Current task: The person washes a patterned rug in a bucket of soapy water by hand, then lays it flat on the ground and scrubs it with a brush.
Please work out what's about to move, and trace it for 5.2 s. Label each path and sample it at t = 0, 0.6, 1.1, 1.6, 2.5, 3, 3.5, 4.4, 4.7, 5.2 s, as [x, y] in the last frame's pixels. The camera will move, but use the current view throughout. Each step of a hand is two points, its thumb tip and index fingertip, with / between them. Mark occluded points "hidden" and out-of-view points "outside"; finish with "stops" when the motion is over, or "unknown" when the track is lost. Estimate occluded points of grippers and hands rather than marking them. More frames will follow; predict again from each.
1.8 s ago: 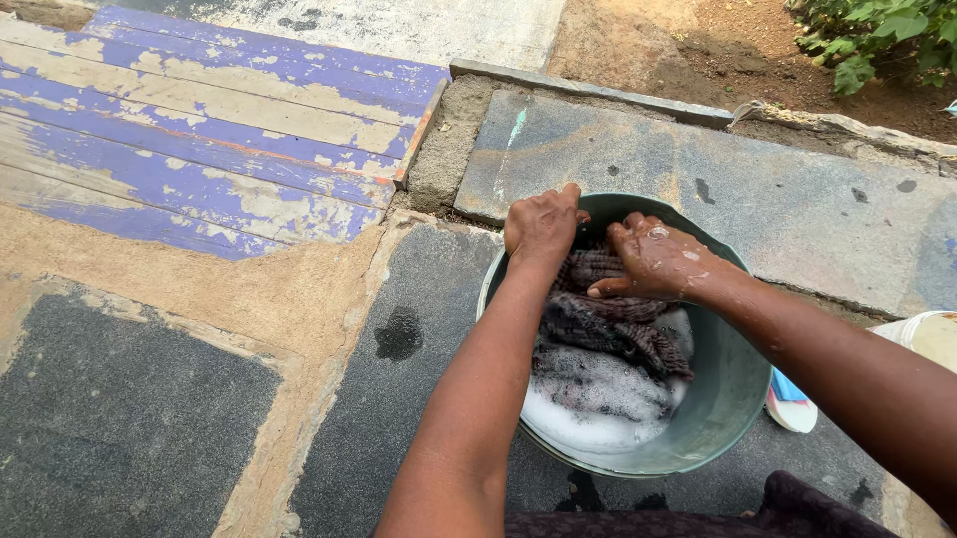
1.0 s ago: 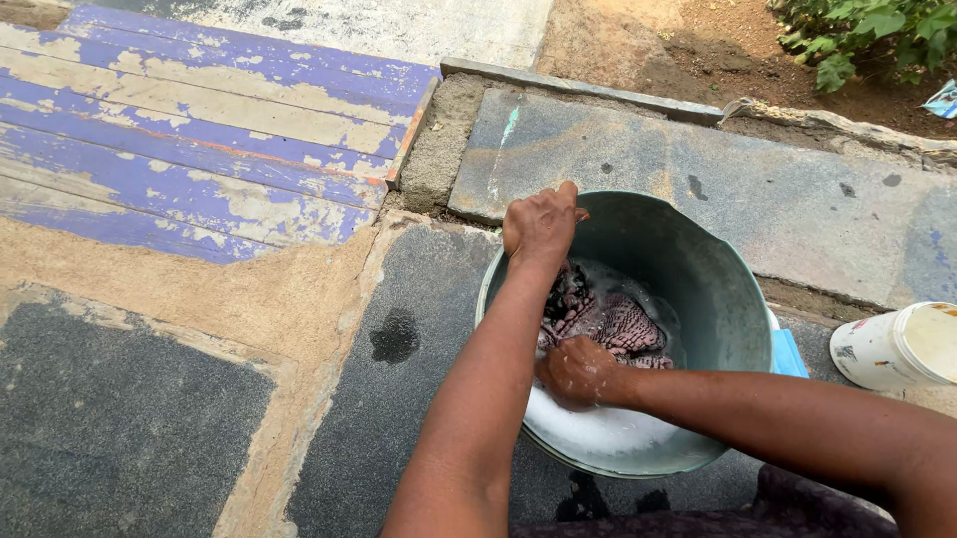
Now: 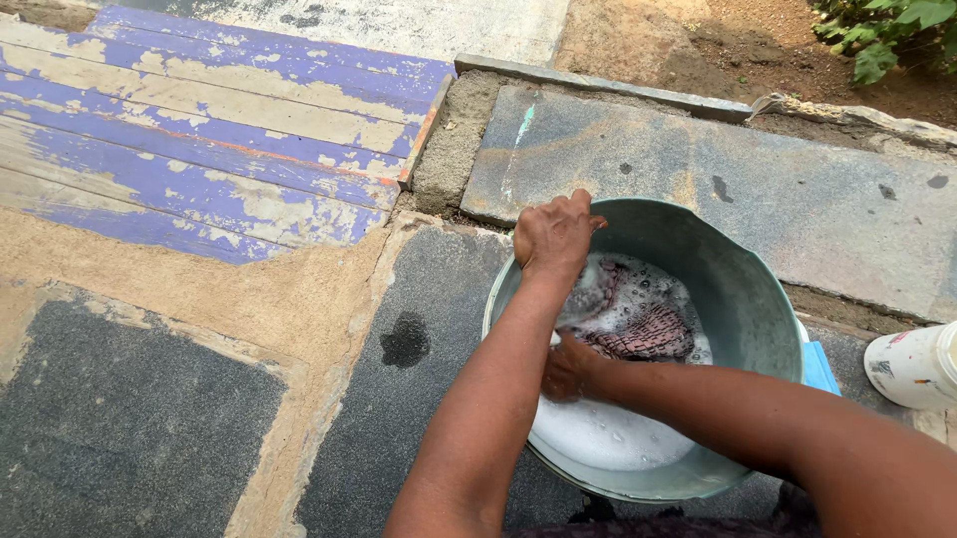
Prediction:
dark pink-and-black patterned rug: [631, 329] [638, 339] [626, 350] [630, 336] [626, 331] [608, 329] [653, 286] [575, 308] [568, 307] [619, 345]
left hand: [599, 225]/[571, 216] [603, 227]/[571, 214] [605, 226]/[572, 216] [592, 215]/[576, 211] [608, 230]/[574, 219] [610, 215]/[576, 216] [546, 180]/[565, 213] [626, 420]/[652, 341] [627, 375]/[623, 353] [581, 351]/[611, 348]
right hand: [539, 378]/[527, 357] [610, 323]/[590, 282] [616, 305]/[605, 280] [572, 385]/[557, 372] [540, 386]/[530, 376] [604, 330]/[590, 315] [663, 237]/[654, 209] [646, 283]/[634, 272] [653, 279]/[635, 268] [637, 265]/[634, 255]

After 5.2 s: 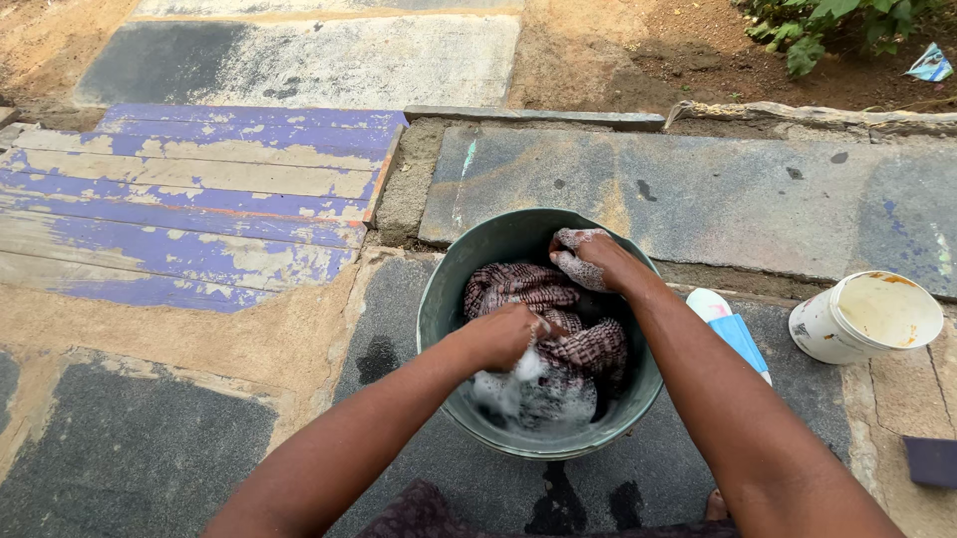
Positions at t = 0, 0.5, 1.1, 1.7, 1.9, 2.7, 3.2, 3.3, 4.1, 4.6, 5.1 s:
dark pink-and-black patterned rug: [546, 329] [560, 334] [546, 336] [563, 358] [546, 347] [531, 332] [537, 343] [539, 350] [534, 351] [542, 342] [559, 309]
left hand: [512, 338]/[542, 333] [538, 338]/[540, 273] [553, 356]/[555, 331] [558, 331]/[556, 327] [571, 332]/[564, 315] [565, 337]/[560, 323] [586, 351]/[571, 332] [586, 350]/[575, 337] [567, 358]/[575, 342] [573, 366]/[563, 332] [520, 334]/[518, 269]
right hand: [553, 257]/[554, 249] [548, 269]/[557, 261] [561, 271]/[556, 266] [559, 272]/[559, 265] [560, 267]/[560, 265] [565, 262]/[565, 262] [568, 264]/[567, 265] [566, 269]/[566, 269] [566, 276]/[559, 270] [545, 261]/[554, 257] [561, 222]/[550, 236]

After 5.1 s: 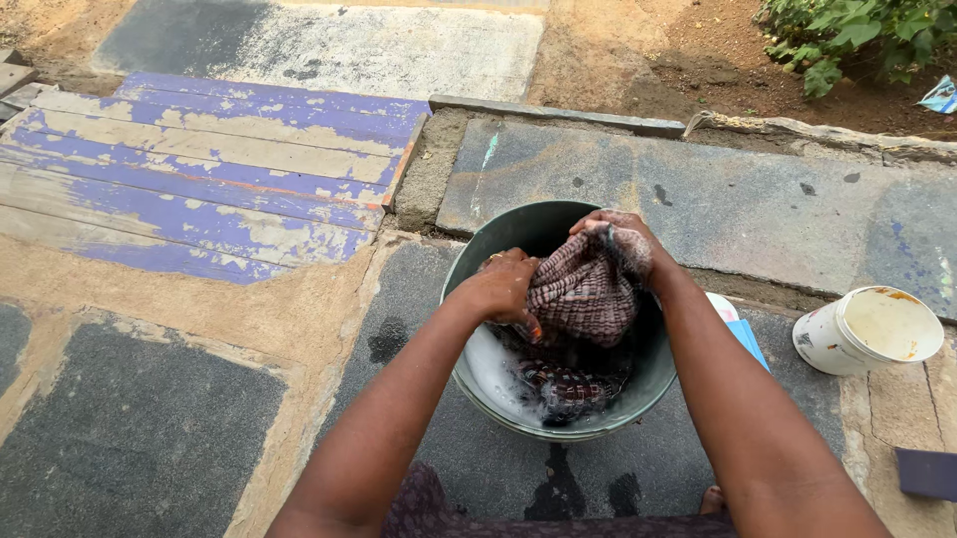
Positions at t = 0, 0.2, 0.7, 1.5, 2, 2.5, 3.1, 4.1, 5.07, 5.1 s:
dark pink-and-black patterned rug: [580, 306] [554, 333] [566, 343] [575, 357] [569, 350] [578, 359] [583, 336] [581, 345] [576, 353] [576, 338]
left hand: [541, 328]/[542, 265] [523, 279]/[530, 236] [518, 229]/[513, 197] [509, 220]/[510, 207] [505, 226]/[508, 209] [502, 227]/[506, 205] [504, 227]/[507, 207] [504, 224]/[508, 211] [518, 226]/[513, 215] [519, 226]/[513, 215]
right hand: [589, 221]/[575, 235] [551, 282]/[553, 257] [562, 302]/[534, 263] [539, 320]/[552, 322] [552, 348]/[529, 335] [568, 343]/[574, 330] [539, 320]/[537, 273] [524, 330]/[525, 318] [518, 340]/[516, 331] [518, 341]/[516, 331]

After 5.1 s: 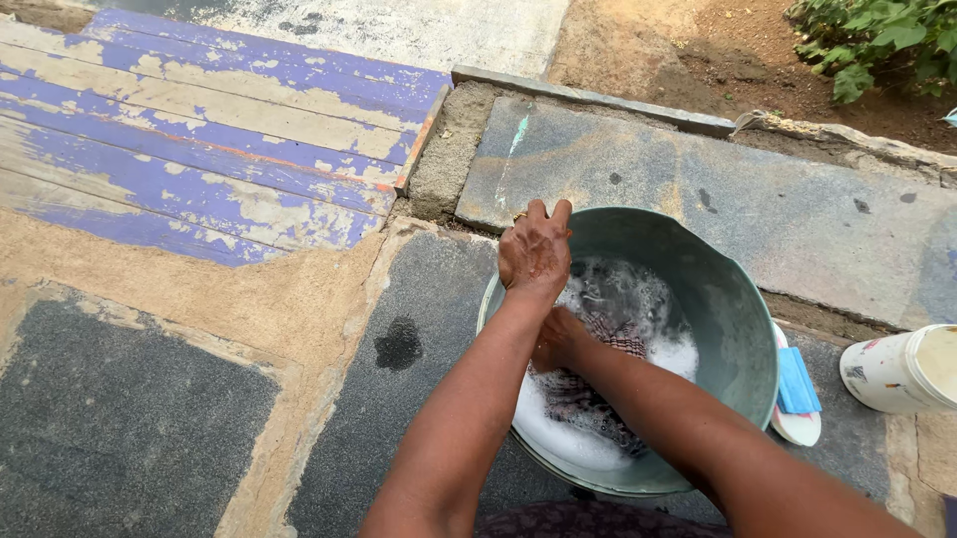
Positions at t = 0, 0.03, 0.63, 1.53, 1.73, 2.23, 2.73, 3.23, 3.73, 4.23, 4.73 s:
dark pink-and-black patterned rug: [601, 366] [601, 350] [608, 348] [607, 346] [618, 348] [622, 340] [607, 344] [598, 338] [615, 328] [607, 335] [615, 325]
right hand: [539, 348]/[536, 337] [539, 349]/[536, 338] [530, 372]/[532, 364] [529, 381]/[526, 366] [522, 386]/[513, 365] [627, 344]/[601, 291] [543, 283]/[542, 271] [562, 386]/[557, 392] [519, 351]/[518, 348] [591, 415]/[583, 408] [554, 405]/[540, 392]

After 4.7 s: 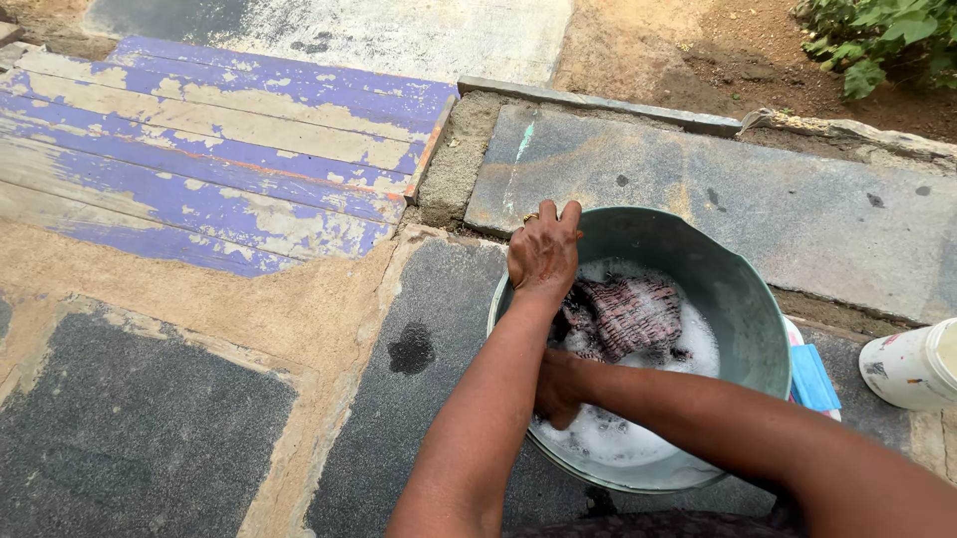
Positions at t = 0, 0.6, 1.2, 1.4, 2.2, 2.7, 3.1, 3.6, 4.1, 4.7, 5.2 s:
dark pink-and-black patterned rug: [625, 326] [613, 323] [585, 373] [575, 370] [597, 373] [617, 360] [625, 346] [616, 364] [612, 349] [600, 372] [604, 368]
right hand: [565, 408]/[550, 395] [542, 427]/[522, 404] [566, 345]/[577, 301] [566, 321]/[566, 314] [545, 382]/[555, 375] [561, 401]/[549, 380] [535, 375]/[521, 356] [567, 419]/[566, 411] [539, 391]/[534, 380] [566, 349]/[574, 313] [551, 371]/[541, 348]

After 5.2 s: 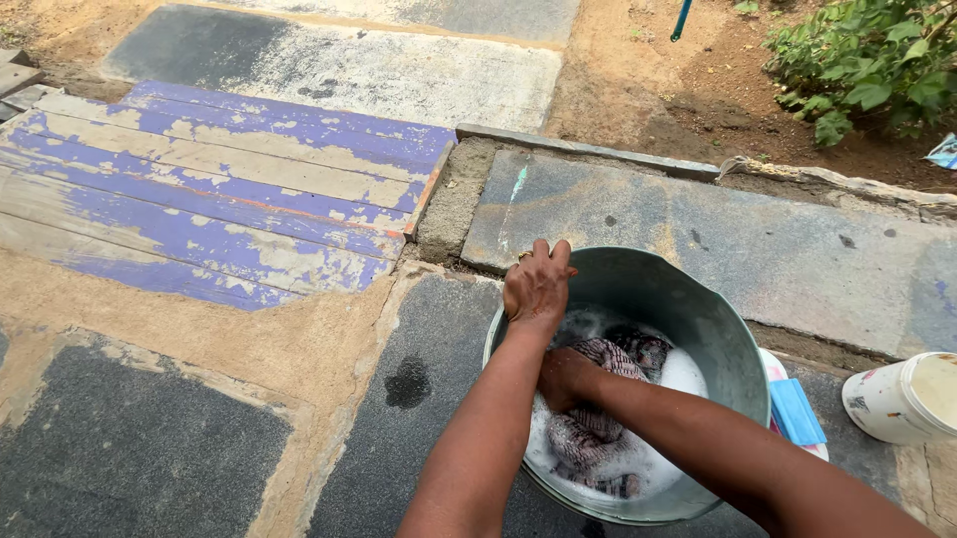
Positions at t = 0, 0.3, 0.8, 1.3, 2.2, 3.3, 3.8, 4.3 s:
dark pink-and-black patterned rug: [598, 400] [608, 390] [598, 391] [605, 385] [608, 414] [589, 410] [568, 413] [585, 394]
right hand: [546, 404]/[536, 381] [594, 465]/[546, 437] [535, 405]/[522, 385] [590, 460]/[552, 435] [596, 423]/[570, 375] [572, 408]/[547, 396] [534, 361]/[525, 352] [559, 409]/[543, 397]

